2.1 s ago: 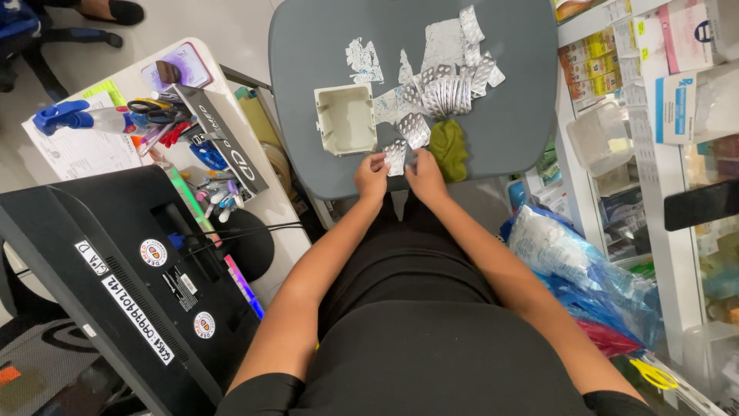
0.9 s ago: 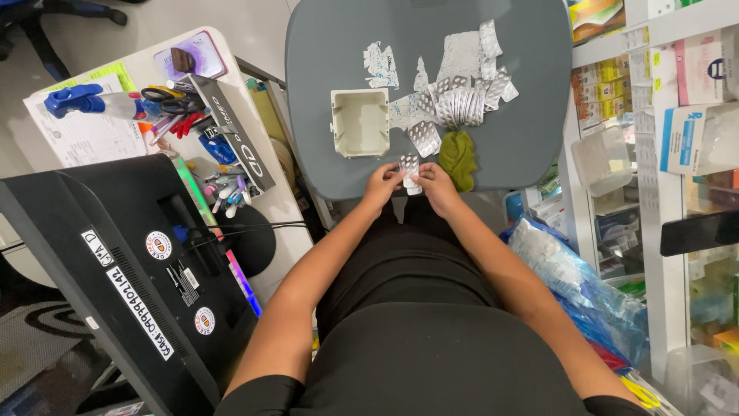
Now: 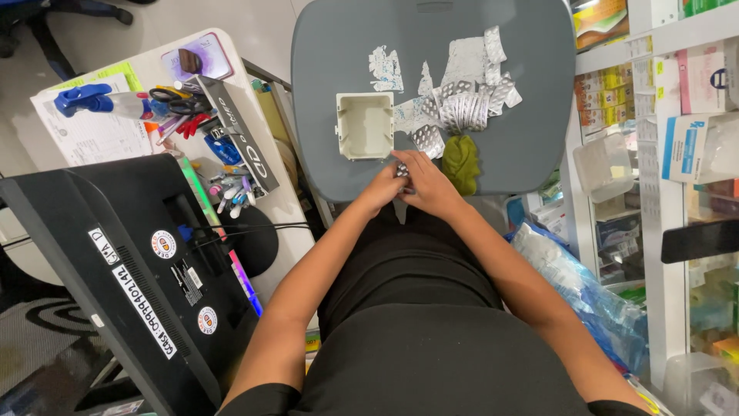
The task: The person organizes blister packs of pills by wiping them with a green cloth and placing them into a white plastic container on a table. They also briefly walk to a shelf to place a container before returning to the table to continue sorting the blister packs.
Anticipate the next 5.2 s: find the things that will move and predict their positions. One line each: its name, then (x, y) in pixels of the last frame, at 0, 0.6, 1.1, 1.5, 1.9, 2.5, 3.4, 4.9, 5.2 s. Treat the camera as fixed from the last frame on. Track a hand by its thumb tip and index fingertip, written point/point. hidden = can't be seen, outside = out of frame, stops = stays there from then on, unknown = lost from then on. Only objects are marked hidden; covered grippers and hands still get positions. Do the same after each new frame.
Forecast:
green cloth: (462, 163) (462, 163) (462, 163) (462, 163) (462, 163) (462, 163) (472, 172) (439, 165) (430, 163)
small stack of silver blister packs: (403, 174) (383, 171) (377, 149) (374, 122) (379, 121) stops
silver blister pack: (428, 141) (428, 141) (428, 141) (428, 141) (428, 141) (431, 141) (434, 142) (427, 184) (413, 177)
left hand: (410, 179)/(414, 168) (386, 178)/(387, 169) (370, 159)/(367, 153) (370, 133)/(365, 129) (381, 125)/(373, 121) (376, 125)/(375, 118) (433, 154)/(415, 130) (427, 169)/(416, 166) (413, 173)/(405, 163)
right hand: (395, 197)/(393, 154) (388, 167)/(382, 163) (388, 144)/(380, 142) (399, 137)/(401, 122) (394, 141)/(393, 125) (409, 142)/(406, 128) (473, 165)/(485, 144) (423, 171)/(431, 149) (411, 168)/(420, 148)

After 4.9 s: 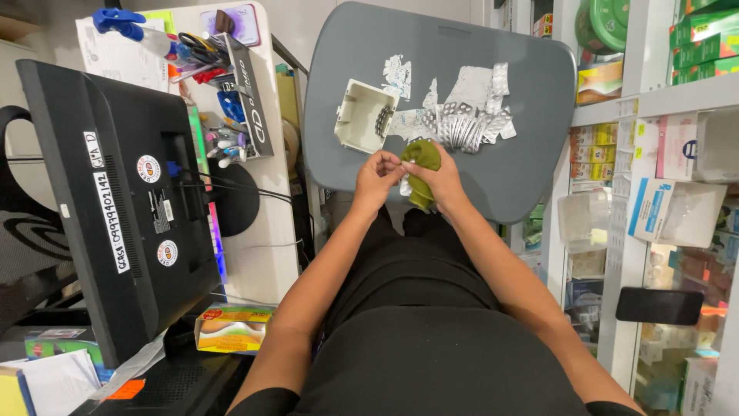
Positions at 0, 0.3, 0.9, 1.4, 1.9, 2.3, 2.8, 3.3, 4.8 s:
green cloth: (421, 169) (411, 163) (402, 155) (398, 160) (413, 170) (432, 177) (438, 181) (438, 181) (447, 164)
silver blister pack: (405, 181) (394, 172) (351, 127) (376, 114) (378, 116) (380, 113) (379, 117) (380, 116) hidden
left hand: (408, 166)/(399, 163) (395, 168)/(390, 157) (355, 129)/(354, 125) (371, 120)/(371, 116) (366, 126)/(370, 115) (370, 133)/(376, 115) (373, 129)/(375, 110) (368, 133)/(375, 111) (437, 155)/(439, 154)
right hand: (403, 166)/(416, 149) (392, 160)/(406, 145) (399, 132)/(410, 132) (393, 141)/(405, 138) (411, 151)/(419, 153) (435, 157)/(444, 160) (443, 160)/(451, 163) (438, 162)/(448, 163) (446, 146)/(448, 149)

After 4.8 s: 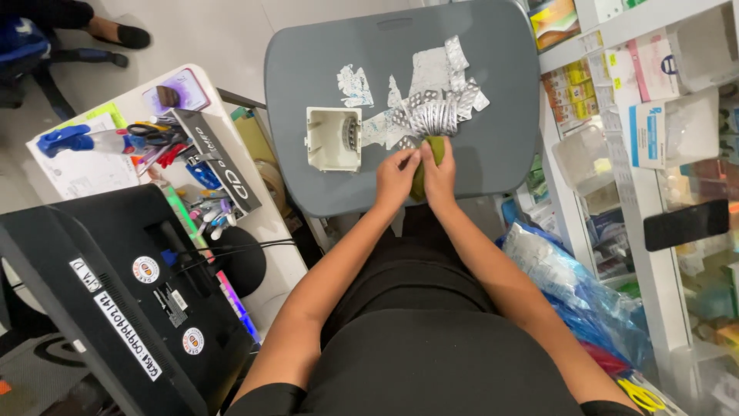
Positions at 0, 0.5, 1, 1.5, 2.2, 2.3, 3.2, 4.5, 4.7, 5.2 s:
green cloth: (430, 162) (396, 153) (381, 154) (390, 160) (395, 172) (403, 170) (451, 179) (382, 177) (375, 177) (367, 167)
silver blister pack: (408, 147) (391, 164) (368, 159) (330, 148) (347, 134) (347, 132) hidden hidden hidden hidden
silver blister pack: hidden hidden hidden hidden hidden hidden hidden (365, 154) (360, 152) (345, 166)
left hand: (417, 154)/(419, 152) (398, 164)/(399, 161) (359, 155)/(361, 147) (329, 153)/(330, 143) (340, 142)/(342, 133) (337, 147)/(342, 140) (413, 162)/(415, 160) (360, 159)/(354, 151) (351, 158)/(342, 149) (352, 164)/(343, 155)
right hand: (423, 144)/(426, 145) (407, 144)/(399, 140) (382, 140)/(388, 125) (378, 147)/(392, 138) (386, 157)/(397, 150) (396, 153)/(407, 149) (458, 156)/(465, 151) (368, 174)/(380, 143) (360, 173)/(374, 146) (352, 153)/(371, 139)

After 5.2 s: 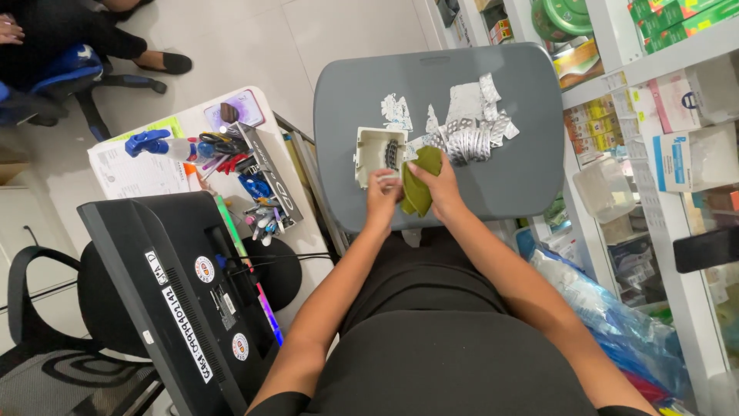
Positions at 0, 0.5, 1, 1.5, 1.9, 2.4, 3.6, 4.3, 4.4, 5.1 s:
green cloth: (419, 180) (434, 188) (444, 190) (474, 185) (488, 175) (508, 169) (448, 180) (413, 181) (413, 179) (450, 183)
silver blister pack: (391, 181) (388, 155) (394, 154) (395, 151) hidden hidden hidden hidden hidden hidden
silver blister pack: hidden hidden hidden hidden hidden (449, 149) (426, 186) (398, 196) (394, 191) (392, 153)
left hand: (399, 179)/(389, 172) (380, 157)/(380, 151) (387, 158)/(387, 150) (391, 156)/(387, 143) (429, 155)/(426, 147) (468, 152)/(446, 145) (438, 177)/(431, 170) (400, 187)/(395, 183) (396, 181)/(393, 176) (382, 156)/(384, 153)
right hand: (407, 166)/(423, 155) (428, 169)/(442, 158) (438, 172)/(451, 163) (467, 168)/(475, 162) (484, 158)/(498, 151) (507, 153)/(516, 141) (441, 184)/(443, 159) (400, 171)/(405, 161) (402, 167)/(409, 158) (443, 167)/(454, 162)

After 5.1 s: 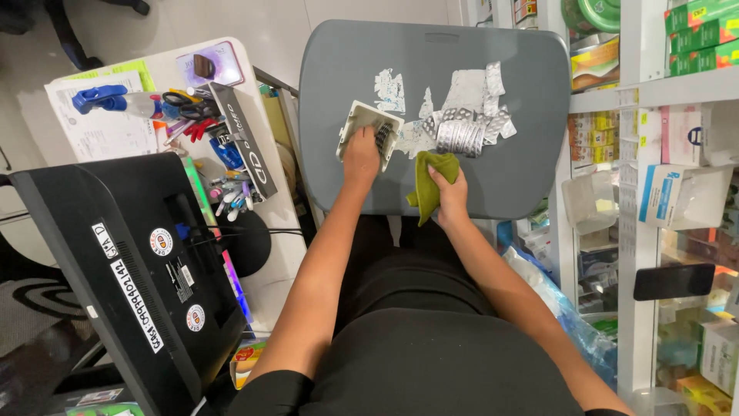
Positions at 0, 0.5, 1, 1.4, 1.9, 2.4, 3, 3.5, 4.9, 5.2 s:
green cloth: (432, 181) (448, 182) (469, 182) (480, 179) (484, 171) (482, 161) (462, 154) (418, 176) (443, 179) (465, 179)
silver blister pack: hidden hidden hidden hidden (448, 139) (455, 169) (438, 156) (406, 185) (380, 137) hidden
left hand: (369, 138)/(371, 135) (369, 143)/(370, 130) (372, 146)/(377, 131) (373, 140)/(377, 125) (456, 149)/(442, 129) (471, 164)/(467, 152) (438, 173)/(429, 157) (407, 187)/(400, 172) (373, 143)/(379, 138) (439, 146)/(441, 134)
right hand: (428, 165)/(441, 158) (447, 165)/(458, 160) (469, 165)/(478, 163) (481, 161)/(493, 158) (491, 161)/(499, 147) (465, 157)/(483, 138) (448, 145)/(455, 130) (401, 171)/(405, 159) (440, 162)/(452, 157) (465, 161)/(475, 157)

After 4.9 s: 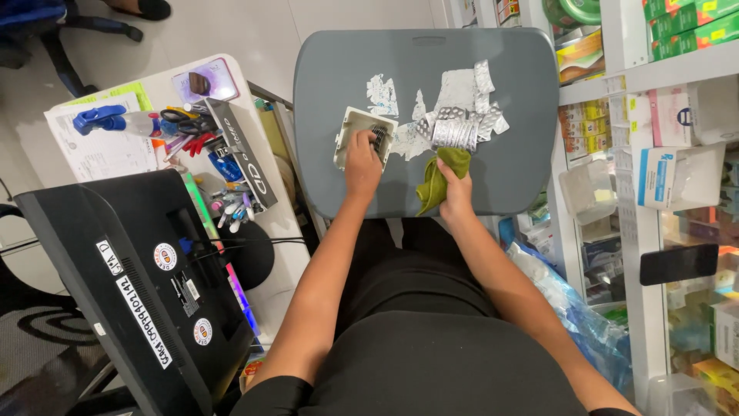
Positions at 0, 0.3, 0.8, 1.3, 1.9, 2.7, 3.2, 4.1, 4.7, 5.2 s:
green cloth: (441, 177) (463, 175) (484, 164) (469, 138) (471, 138) (412, 152) (391, 151) (434, 151) (454, 151) (472, 153)
silver blister pack: hidden hidden (423, 131) (436, 144) (440, 131) (366, 142) (368, 139) (371, 134) hidden hidden
left hand: (369, 146)/(374, 140) (435, 144)/(435, 132) (428, 129)/(425, 129) (440, 144)/(448, 145) (459, 150)/(452, 137) (365, 140)/(363, 136) (362, 141)/(366, 134) (369, 148)/(359, 124) (373, 149)/(366, 120) (434, 135)/(438, 125)
right hand: (436, 160)/(448, 154) (461, 157)/(471, 154) (490, 146)/(492, 140) (450, 141)/(466, 116) (455, 135)/(465, 117) (400, 149)/(411, 131) (390, 148)/(401, 138) (433, 148)/(454, 132) (454, 146)/(476, 134) (471, 150)/(490, 140)

